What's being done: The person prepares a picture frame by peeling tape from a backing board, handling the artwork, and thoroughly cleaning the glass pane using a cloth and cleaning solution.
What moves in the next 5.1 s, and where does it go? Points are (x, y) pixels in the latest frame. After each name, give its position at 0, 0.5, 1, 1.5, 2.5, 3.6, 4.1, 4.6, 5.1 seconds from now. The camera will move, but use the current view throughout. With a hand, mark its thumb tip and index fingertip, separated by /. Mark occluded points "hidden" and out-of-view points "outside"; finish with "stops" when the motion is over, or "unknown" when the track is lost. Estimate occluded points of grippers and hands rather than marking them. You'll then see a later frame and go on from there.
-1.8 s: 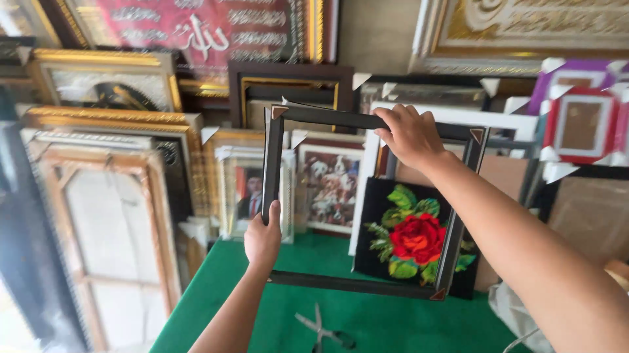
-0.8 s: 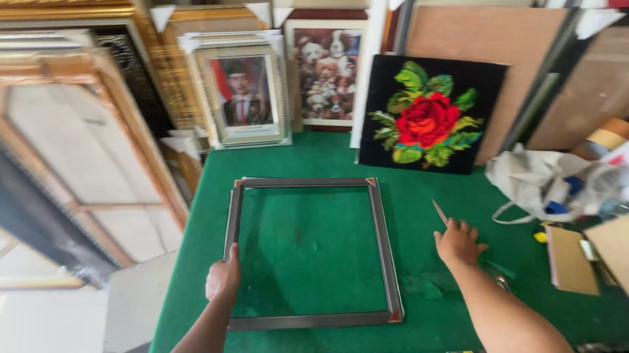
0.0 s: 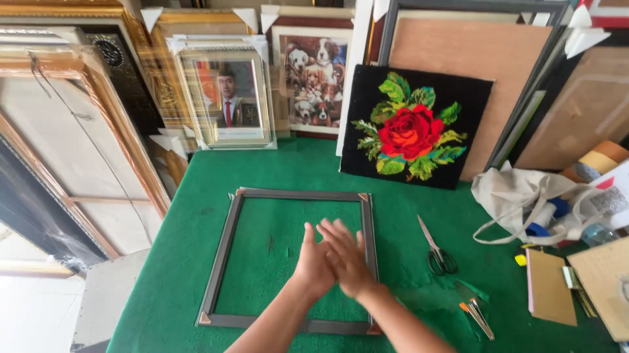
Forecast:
light grey cleaning cloth: outside outside outside (620, 265) (277, 200) (207, 321) (279, 316) (377, 307) (360, 241)
left hand: (307, 225)/(343, 229) (408, 218)/(420, 223) (530, 269)/(545, 282) (499, 240)/(496, 232) (222, 234)/(216, 220) (214, 270)/(209, 245) (214, 272)/(212, 247) (249, 286)/(249, 256) (339, 316)/(349, 295)
right hand: (330, 249)/(318, 226) (476, 236)/(483, 231) outside (583, 270)/(608, 268) (271, 192)/(273, 193) (207, 317)/(206, 307) (275, 316)/(275, 309) (374, 309)/(381, 301) (358, 237)/(360, 234)

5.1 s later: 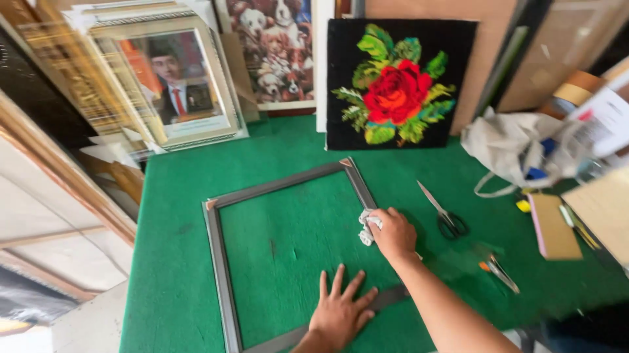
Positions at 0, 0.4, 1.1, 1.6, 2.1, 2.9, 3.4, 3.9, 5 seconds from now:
light grey cleaning cloth: (371, 226) (342, 165) (476, 258) outside outside (495, 260) (494, 254) stops
left hand: (375, 315)/(377, 289) (366, 293)/(373, 279) (364, 207)/(378, 224) (503, 308)/(495, 304) (557, 350)/(543, 331) (568, 263)/(542, 262) (384, 241)/(389, 247) (107, 147)/(148, 167) (122, 74)/(145, 81)
right hand: (371, 222)/(371, 219) (355, 150)/(355, 154) (517, 263)/(512, 256) outside outside outside (429, 247)/(423, 222) (216, 160)/(218, 154) (201, 20)/outside

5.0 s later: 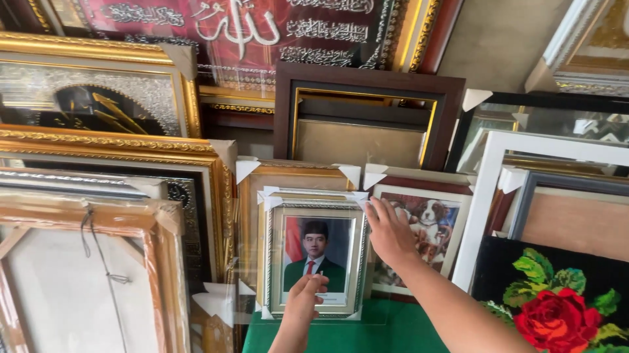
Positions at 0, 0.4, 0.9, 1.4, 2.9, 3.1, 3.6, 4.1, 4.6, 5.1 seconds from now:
clear glass pane: (314, 250) (314, 250) (314, 250) (310, 260) (400, 150) (461, 328) outside outside outside outside
left hand: (314, 275)/(327, 282) (311, 273)/(322, 273) (270, 235)/(261, 202) (276, 247)/(257, 214) (295, 256)/(312, 246) (334, 321)/(368, 297) outside outside outside outside
right hand: (377, 226)/(367, 203) (372, 224)/(367, 206) (367, 225)/(365, 202) (332, 212)/(341, 218) (563, 32)/(549, 67) (574, 222)/(562, 238) outside outside outside outside

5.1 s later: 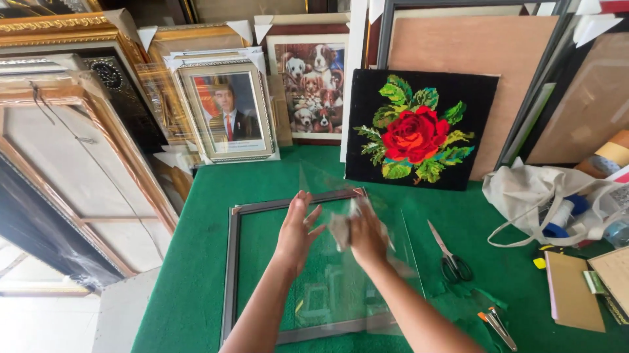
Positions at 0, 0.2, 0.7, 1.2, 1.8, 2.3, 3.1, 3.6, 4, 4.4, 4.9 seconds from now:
light grey cleaning cloth: (349, 227) (322, 262) (385, 253) (382, 202) (340, 273) (357, 319) (440, 172) (508, 241) (438, 180) (327, 192) (175, 247)
clear glass pane: (349, 255) (355, 253) (363, 255) (354, 244) (355, 258) (354, 258) (405, 243) (391, 242) (374, 222) (314, 216) (206, 263)
left hand: (298, 201)/(301, 193) (312, 200)/(310, 187) (319, 200)/(313, 187) (299, 196)/(306, 188) (315, 208)/(305, 192) (320, 206)/(314, 194) (368, 212)/(377, 195) (331, 208)/(340, 199) (315, 200)/(311, 204) (312, 140)/(306, 137) (129, 205)/(144, 191)
right hand: (335, 225)/(338, 204) (322, 242)/(329, 213) (381, 228)/(379, 220) (370, 201)/(375, 195) (320, 253)/(328, 225) (346, 291)/(357, 261) (458, 150)/(445, 156) (543, 219)/(514, 216) (445, 158)/(450, 160) (287, 145)/(298, 140) (214, 254)/(211, 243)

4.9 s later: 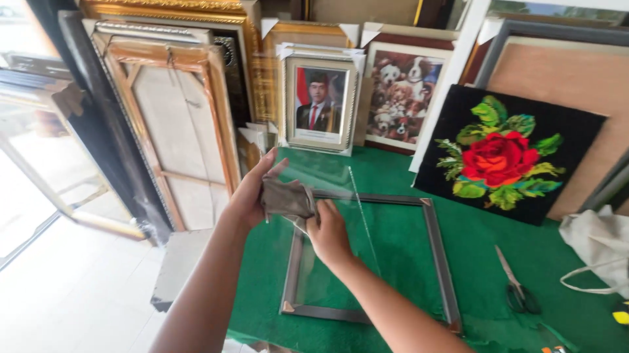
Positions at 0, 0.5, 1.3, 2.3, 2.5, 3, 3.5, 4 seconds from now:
light grey cleaning cloth: (288, 201) (310, 238) (301, 273) (391, 269) (300, 251) (294, 225) (316, 250) (331, 286)
clear glass pane: (314, 221) (302, 226) (302, 223) (330, 242) (333, 240) (330, 239) (329, 240) (338, 231)
left hand: (275, 154)/(274, 148) (265, 193)/(258, 162) (261, 182)/(255, 166) (284, 216)/(281, 196) (278, 205)/(280, 193) (265, 204)/(284, 196) (278, 209)/(281, 197) (298, 190)/(296, 176)
right hand: (314, 217)/(311, 207) (307, 231)/(304, 222) (278, 249)/(279, 223) (361, 247)/(372, 236) (288, 236)/(281, 215) (283, 212)/(288, 196) (288, 224)/(292, 208) (298, 257)/(306, 227)

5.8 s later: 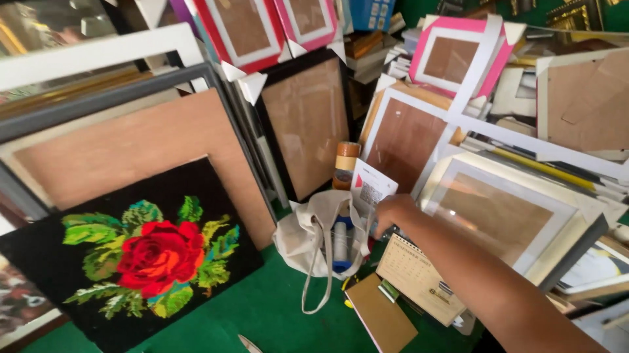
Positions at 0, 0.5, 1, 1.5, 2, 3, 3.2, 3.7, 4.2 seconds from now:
clear plastic bottle with blue cap: (378, 226) (372, 203) outside outside outside outside outside outside outside
right hand: (374, 240)/(389, 223) (378, 195)/(369, 184) (261, 341)/(231, 312) outside outside outside/(286, 340) outside/(310, 337) outside outside

